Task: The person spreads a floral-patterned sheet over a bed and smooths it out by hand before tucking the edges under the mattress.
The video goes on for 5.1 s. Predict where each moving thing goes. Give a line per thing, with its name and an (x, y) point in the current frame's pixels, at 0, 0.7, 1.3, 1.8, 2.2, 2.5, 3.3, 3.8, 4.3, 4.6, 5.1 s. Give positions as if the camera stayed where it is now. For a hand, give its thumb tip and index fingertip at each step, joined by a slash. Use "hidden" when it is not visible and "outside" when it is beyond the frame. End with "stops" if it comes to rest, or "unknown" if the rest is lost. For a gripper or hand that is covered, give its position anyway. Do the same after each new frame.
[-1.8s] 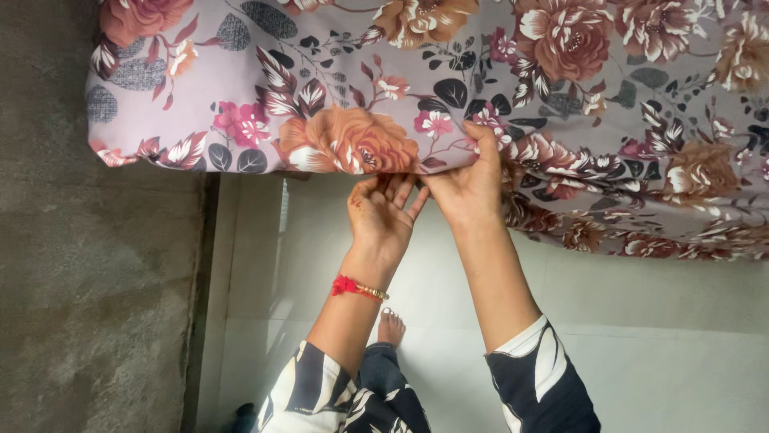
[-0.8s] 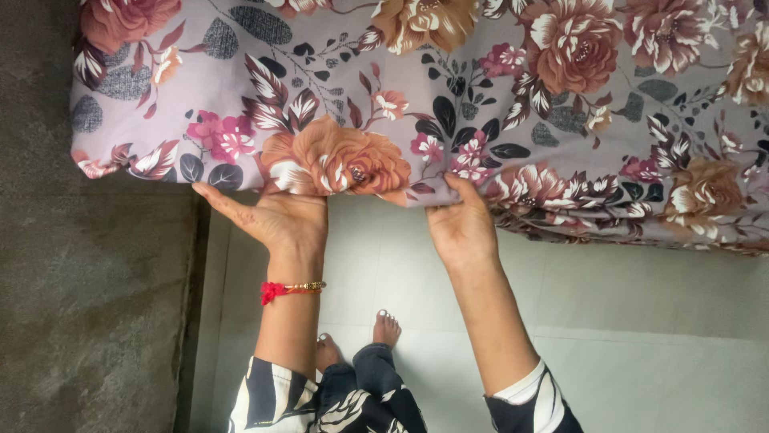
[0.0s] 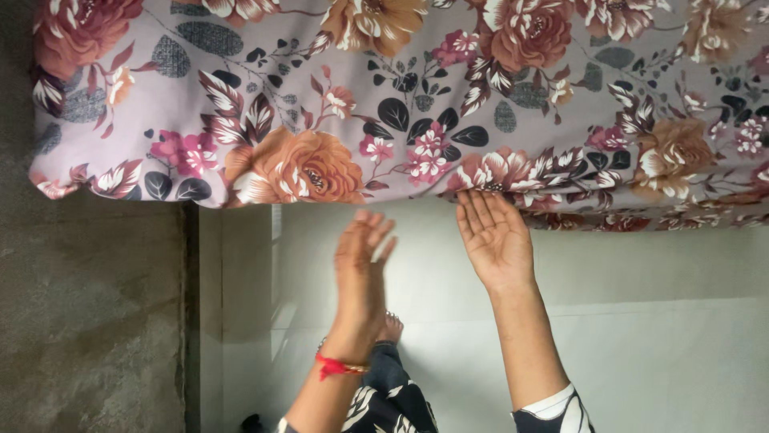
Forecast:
floral bedsheet: (421, 102) (466, 115) (485, 104) (491, 103) (492, 105) (491, 103) (482, 101) (483, 94) (502, 84) (480, 89) (457, 84)
left hand: (361, 226)/(368, 211) (444, 157)/(449, 155) (455, 156)/(459, 152) (450, 152)/(456, 150) (451, 150)/(459, 146) (450, 149)/(456, 143) (373, 151)/(365, 155) (291, 168)/(283, 161) (258, 174)/(258, 169) (178, 167)/(198, 154) (120, 164)/(139, 180)
right hand: (500, 199)/(484, 192) (504, 171)/(484, 164) (635, 151)/(577, 124) (569, 204)/(508, 220) (612, 182)/(531, 177) (635, 147)/(573, 125) (581, 167)/(579, 163) (582, 169)/(578, 165) (610, 196)/(662, 197) (446, 209)/(458, 165) (398, 200)/(401, 166)

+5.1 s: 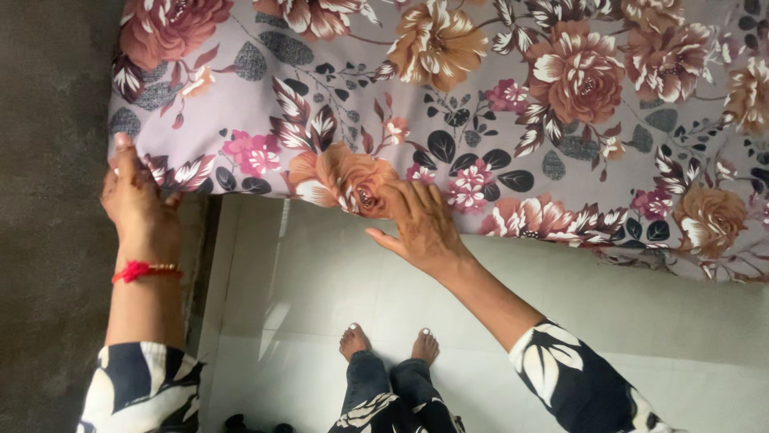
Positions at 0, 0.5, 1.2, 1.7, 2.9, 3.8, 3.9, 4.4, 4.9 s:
floral bedsheet: (457, 120) (463, 114) (473, 112) (479, 108) (639, 151) (665, 164) (660, 166) (679, 170) (681, 174)
left hand: (117, 150)/(134, 168) (114, 122)/(123, 140) (121, 119)/(77, 120) (319, 212)/(313, 131) (592, 280)/(584, 266) (605, 250)/(613, 245) (608, 252)/(613, 246) (637, 256)/(647, 249) (631, 230)/(643, 219)
right hand: (376, 228)/(382, 194) (341, 225)/(335, 194) (345, 219)/(361, 140) (365, 225)/(381, 147) (669, 282)/(672, 272) (692, 252)/(665, 247) (695, 242)/(668, 238) (738, 240)/(719, 233) (712, 266)/(683, 254)

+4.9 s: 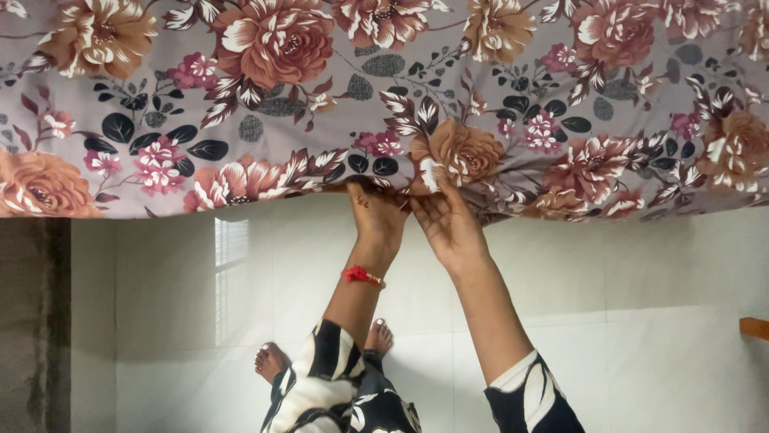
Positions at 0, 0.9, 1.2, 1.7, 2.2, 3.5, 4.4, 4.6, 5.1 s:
floral bedsheet: (384, 106) (383, 114) (370, 115) (360, 124) (387, 117) (416, 88) (419, 81) (419, 76) (405, 80)
left hand: (352, 174)/(380, 159) (366, 175)/(367, 178) (285, 210)/(298, 208) (237, 208)/(239, 205) (433, 219)/(443, 211) (432, 147)/(437, 144) (424, 157)/(427, 152) (423, 158)/(426, 150) (422, 170)/(431, 180)
right hand: (443, 182)/(432, 180) (517, 148)/(473, 130) (505, 174)/(458, 178) (513, 160)/(481, 153) (528, 179)/(496, 177) (549, 130)/(513, 125) (552, 151)/(510, 161) (555, 157)/(513, 162) (535, 154)/(531, 153)

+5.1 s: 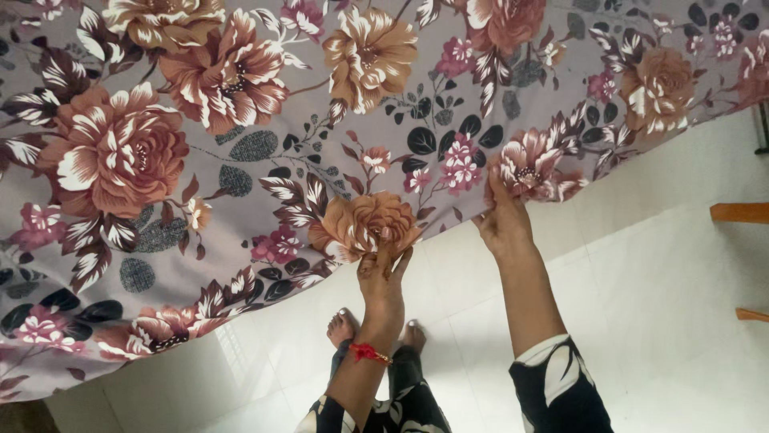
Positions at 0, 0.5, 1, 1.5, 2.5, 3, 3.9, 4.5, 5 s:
floral bedsheet: (330, 144) (314, 171) (281, 207) (239, 209) (212, 192) (202, 198) (273, 178) (320, 172) (322, 168)
left hand: (384, 236)/(396, 237) (388, 267)/(400, 252) (342, 317)/(358, 297) (308, 320)/(321, 299) (270, 280)/(288, 266) (271, 282)/(283, 284) (341, 317)/(356, 295) (378, 261)/(389, 249) (379, 287)/(393, 279)
right hand: (496, 172)/(490, 168) (456, 211)/(439, 207) (416, 255)/(406, 247) (361, 241)/(358, 247) (402, 229)/(359, 209) (412, 230)/(367, 202) (474, 252)/(442, 267) (460, 223)/(439, 240) (458, 247)/(449, 243)

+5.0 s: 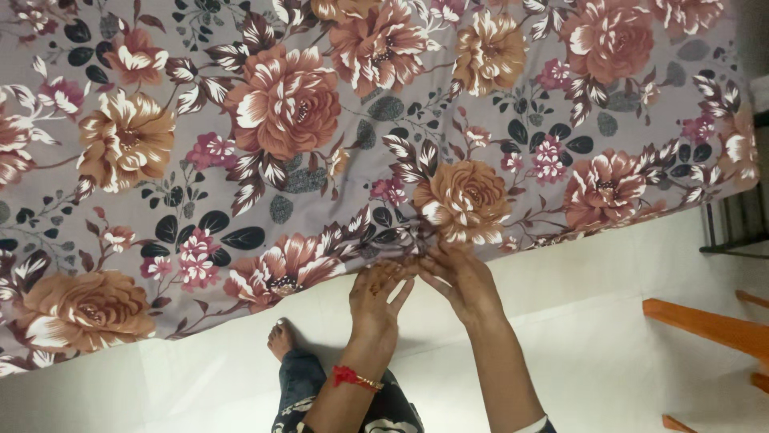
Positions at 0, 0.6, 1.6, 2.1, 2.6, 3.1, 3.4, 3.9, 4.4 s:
floral bedsheet: (342, 147) (345, 147) (353, 141) (371, 131) (376, 107) (381, 86) (392, 78) (434, 87) (480, 119)
left hand: (370, 266)/(383, 263) (369, 285)/(385, 280) (394, 194)/(427, 187) (467, 294)/(468, 282) (495, 216)/(503, 198) (501, 221)/(512, 204) (493, 230)/(506, 214) (519, 234)/(528, 202) (571, 186)/(590, 151)
right hand: (448, 245)/(438, 243) (442, 193)/(439, 199) (495, 249)/(463, 244) (556, 201)/(492, 176) (519, 234)/(494, 217) (550, 201)/(532, 188) (557, 202)/(544, 181) (590, 209)/(560, 194) (589, 215)/(559, 205)

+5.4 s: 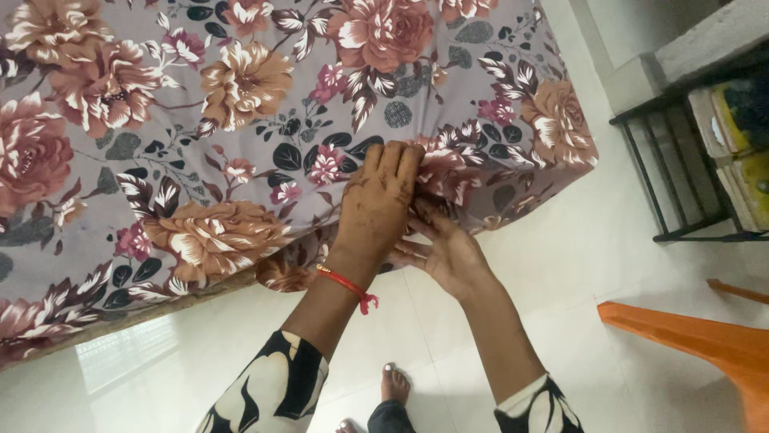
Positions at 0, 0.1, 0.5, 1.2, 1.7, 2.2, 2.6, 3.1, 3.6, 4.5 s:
floral bedsheet: (264, 144) (264, 144) (262, 142) (273, 153) (277, 152) (306, 141) (308, 128) (311, 128) (303, 138) (287, 156)
left hand: (403, 184)/(414, 153) (404, 178)/(414, 147) (398, 175)/(410, 142) (403, 210)/(395, 177) (375, 186)/(398, 178) (412, 133)/(421, 130) (389, 117)/(400, 116) (406, 159)/(420, 148) (369, 233)/(394, 214) (373, 255)/(375, 256)
right hand: (435, 211)/(413, 202) (441, 190)/(406, 191) (452, 138)/(427, 138) (446, 210)/(439, 198) (473, 225)/(474, 209) (488, 188)/(463, 171) (527, 87)/(509, 70) (578, 128)/(556, 126) (580, 160)/(555, 175) (561, 180)/(552, 190)

